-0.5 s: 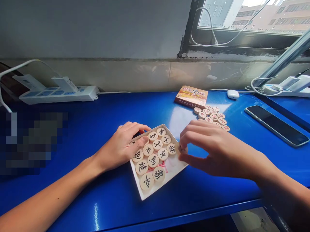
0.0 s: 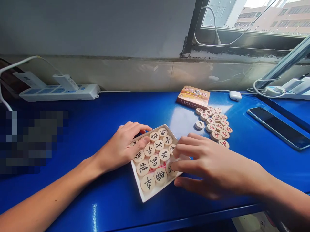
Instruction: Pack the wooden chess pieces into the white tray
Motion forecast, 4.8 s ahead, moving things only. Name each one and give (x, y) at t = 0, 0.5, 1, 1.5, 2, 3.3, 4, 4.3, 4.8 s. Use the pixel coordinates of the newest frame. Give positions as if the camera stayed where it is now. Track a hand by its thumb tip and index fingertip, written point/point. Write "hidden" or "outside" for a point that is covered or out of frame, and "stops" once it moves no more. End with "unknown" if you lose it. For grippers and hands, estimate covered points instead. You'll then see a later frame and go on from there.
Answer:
wooden chess piece with black character: (171, 168) (172, 169) (184, 182) stops
wooden chess piece with black character: (200, 125) (200, 125) (200, 125) (185, 156) (182, 160) (196, 175) stops
wooden chess piece with red character: hidden hidden hidden hidden hidden (196, 124) (162, 143) (142, 154) hidden
wooden chess piece with red character: hidden hidden hidden hidden hidden hidden hidden (200, 126) (164, 149)
left hand: (150, 138)/(152, 132) (151, 136)/(152, 133) (150, 136)/(151, 131) (150, 139)/(152, 132) (150, 139)/(151, 131) (150, 143)/(151, 128) (158, 160)/(163, 151) (156, 155)/(151, 158) (159, 164)/(166, 145)
right hand: (175, 180)/(176, 175) (180, 193)/(178, 174) (196, 127)/(193, 121) (189, 160)/(184, 155) (188, 166)/(183, 162) (191, 124)/(187, 123) (191, 128)/(186, 122) (199, 125)/(190, 121) (189, 131)/(182, 118)

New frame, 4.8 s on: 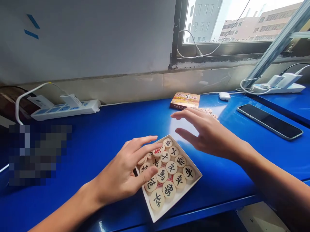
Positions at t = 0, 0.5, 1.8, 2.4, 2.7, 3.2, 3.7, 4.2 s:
wooden chess piece with red character: hidden hidden (195, 128) (173, 159) (173, 163) (167, 140) stops
wooden chess piece with red character: hidden hidden hidden hidden hidden hidden (192, 133) (141, 161)
left hand: (154, 164)/(160, 147) (150, 162)/(157, 155) (157, 172)/(166, 149) (168, 172)/(175, 154) (178, 167)/(178, 159) (169, 141)/(171, 139) (155, 146)/(157, 135) (156, 172)/(160, 137)
right hand: (178, 132)/(171, 120) (199, 125)/(194, 120) (196, 129)/(191, 129) (193, 135)/(189, 125) (189, 139)/(184, 131) (205, 133)/(196, 132) (190, 137)/(188, 135) (199, 134)/(194, 122)

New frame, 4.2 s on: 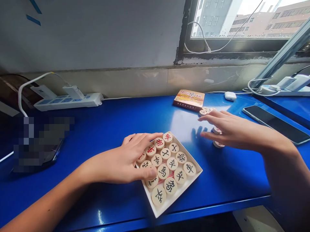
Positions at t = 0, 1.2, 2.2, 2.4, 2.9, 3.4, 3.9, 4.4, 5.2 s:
wooden chess piece with red character: (141, 157) (140, 155) hidden hidden (146, 170) stops
wooden chess piece with red character: hidden hidden hidden hidden hidden (205, 113) (198, 116) (168, 160) (167, 156)
left hand: (156, 169)/(162, 134) (151, 162)/(160, 138) (171, 156)/(168, 156) (159, 153)/(153, 159) (158, 148)/(152, 151) (163, 150)/(154, 154) (165, 161)/(171, 142) (165, 145)/(164, 127) (166, 146)/(175, 138)
right hand: (201, 133)/(197, 121) (176, 153)/(172, 152) (182, 143)/(177, 135) (175, 149)/(170, 142) (193, 123)/(191, 119) (203, 110)/(201, 107) (198, 118)/(193, 115) (192, 124)/(191, 122) (205, 113)/(203, 112)

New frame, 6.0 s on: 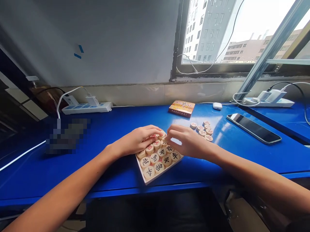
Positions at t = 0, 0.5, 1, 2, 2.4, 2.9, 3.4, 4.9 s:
wooden chess piece with red character: hidden hidden hidden hidden (197, 127) (154, 157) stops
left hand: (158, 139)/(165, 137) (158, 139)/(166, 137) (157, 138)/(165, 135) (158, 160)/(165, 133) (152, 158)/(162, 131) (159, 152)/(163, 127) (158, 155)/(162, 127) (165, 147)/(162, 125)
right hand: (168, 140)/(167, 142) (169, 144)/(167, 147) (186, 125)/(183, 120) (192, 130)/(191, 125) (196, 127)/(196, 126) (163, 160)/(158, 157) (205, 120)/(207, 119) (194, 133)/(194, 131)

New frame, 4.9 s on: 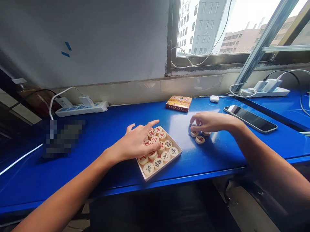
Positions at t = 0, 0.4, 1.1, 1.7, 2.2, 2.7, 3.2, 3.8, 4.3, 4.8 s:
wooden chess piece with red character: hidden (182, 130) (166, 147) (167, 142) stops
wooden chess piece with red character: hidden hidden hidden hidden hidden (182, 131) (173, 132) (149, 165) (147, 167) (147, 167)
wooden chess piece with red character: hidden hidden hidden hidden hidden (184, 139) (184, 139) (183, 136) (159, 159) (157, 161)
left hand: (162, 144)/(159, 122) (161, 144)/(160, 124) (157, 154)/(159, 127) (156, 154)/(159, 128) (156, 153)/(158, 129) (156, 153)/(158, 129) (155, 154)/(159, 129) (157, 160)/(161, 128) (155, 160)/(161, 130) (161, 158)/(163, 127)
right hand: (191, 128)/(192, 126) (185, 130)/(183, 128) (173, 147)/(165, 138) (170, 144)/(162, 143) (187, 144)/(177, 129) (185, 134)/(180, 133) (174, 134)/(174, 132) (186, 139)/(182, 138) (170, 153)/(165, 144) (193, 137)/(185, 129)

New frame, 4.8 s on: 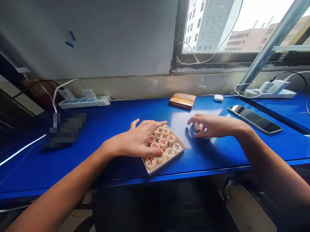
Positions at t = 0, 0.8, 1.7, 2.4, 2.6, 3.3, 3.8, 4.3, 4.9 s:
white square tray: (160, 148) (160, 148) (160, 148) (153, 131) (154, 131) (155, 131) (154, 132) (152, 132) (154, 130)
orange printed box lid: (183, 101) (183, 101) (183, 101) (183, 101) (183, 101) (183, 101) (180, 99) (178, 104) (174, 101)
wooden chess piece with red character: (198, 127) (169, 150) (169, 150) hidden hidden hidden hidden hidden hidden
left hand: (164, 153)/(166, 123) (169, 145)/(166, 121) (168, 161)/(167, 123) (160, 144)/(165, 121) (160, 145)/(166, 121) (168, 139)/(165, 115) (171, 135)/(170, 119) (167, 135)/(169, 120) (132, 101)/(137, 103)
right hand: (196, 135)/(188, 127) (194, 143)/(188, 132) (179, 138)/(176, 129) (169, 135)/(164, 135) (169, 138)/(162, 134) (167, 137)/(163, 115) (175, 103)/(178, 96) (172, 113)/(175, 101) (175, 109)/(172, 100)

